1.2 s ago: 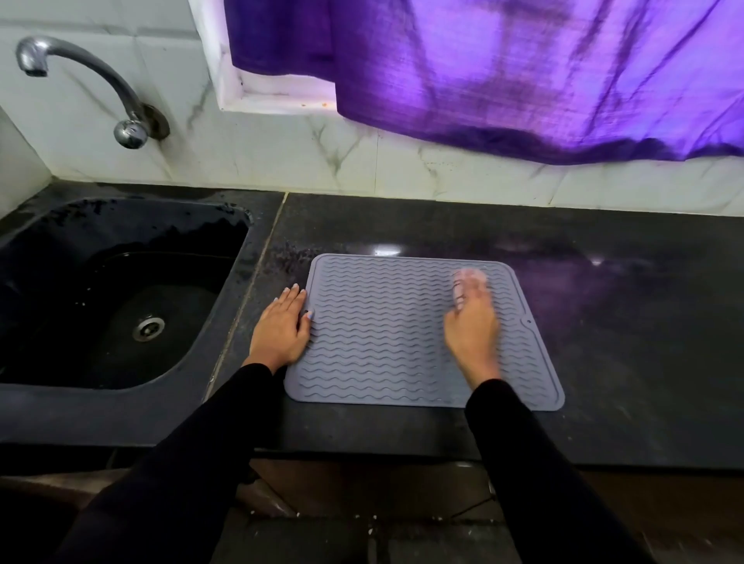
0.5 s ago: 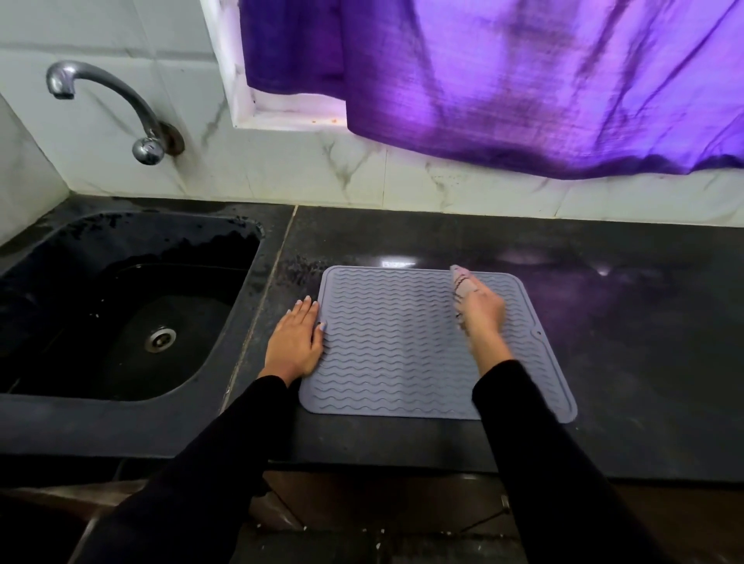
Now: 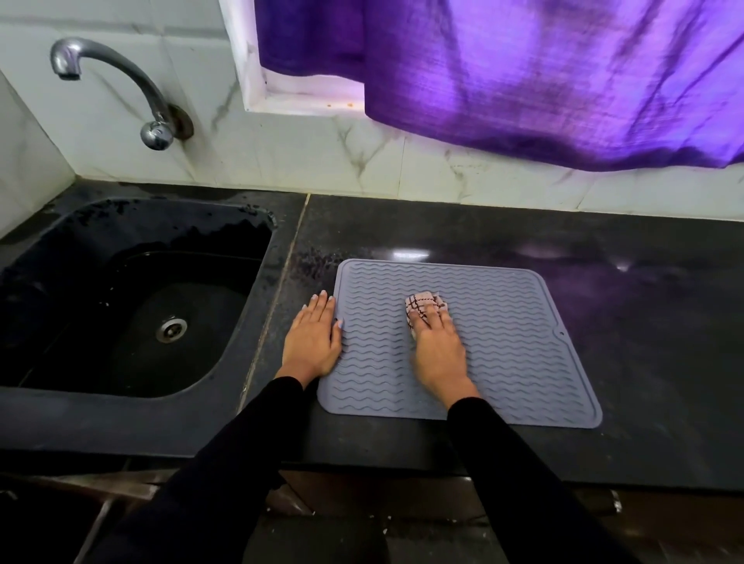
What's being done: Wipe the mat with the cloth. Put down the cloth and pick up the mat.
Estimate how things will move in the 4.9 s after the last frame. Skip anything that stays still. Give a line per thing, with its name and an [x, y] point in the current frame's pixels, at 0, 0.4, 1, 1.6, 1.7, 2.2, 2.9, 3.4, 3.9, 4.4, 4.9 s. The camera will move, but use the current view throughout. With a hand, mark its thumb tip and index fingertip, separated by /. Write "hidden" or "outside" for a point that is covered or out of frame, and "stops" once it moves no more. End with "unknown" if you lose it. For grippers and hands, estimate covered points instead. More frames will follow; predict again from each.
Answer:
checkered cloth: [424, 308] [408, 336] [438, 369] [460, 370] [464, 371] [525, 367] [605, 367] [563, 361] [386, 324] [75, 261] [21, 159]
left hand: [338, 320]/[329, 295] [337, 323]/[328, 297] [336, 321]/[328, 298] [333, 325]/[329, 303] [333, 325]/[329, 304] [336, 328]/[327, 306] [337, 329]/[328, 303] [338, 329]/[327, 305] [377, 330]/[376, 306] [128, 279]/[107, 259] [83, 203]/[59, 188]
right hand: [419, 337]/[414, 302] [402, 343]/[405, 312] [429, 367]/[418, 325] [445, 389]/[440, 345] [450, 385]/[444, 346] [480, 371]/[490, 329] [578, 339]/[572, 325] [522, 371]/[516, 342] [359, 280]/[362, 271] [125, 275]/[124, 268] [85, 192]/[84, 184]

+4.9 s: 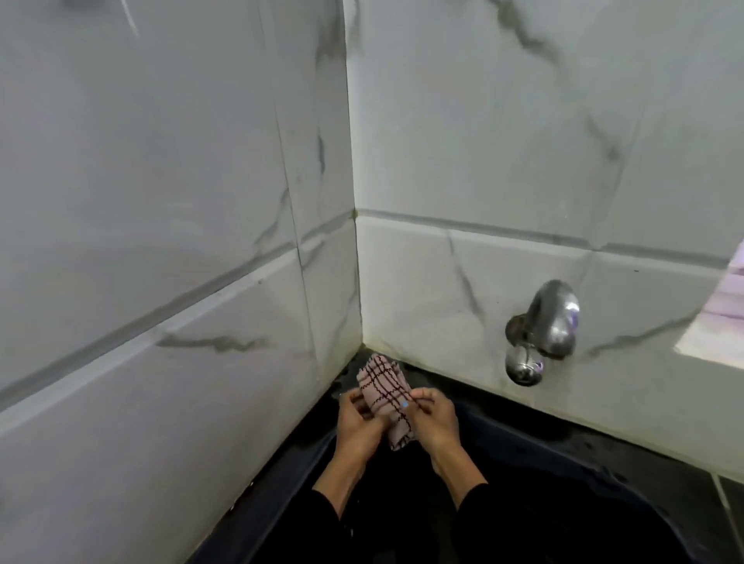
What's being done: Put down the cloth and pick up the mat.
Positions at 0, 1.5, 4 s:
checkered cloth: [387, 398] [400, 390] [400, 390]
left hand: [394, 420]/[372, 392] outside unknown
right hand: [401, 407]/[406, 400] outside outside

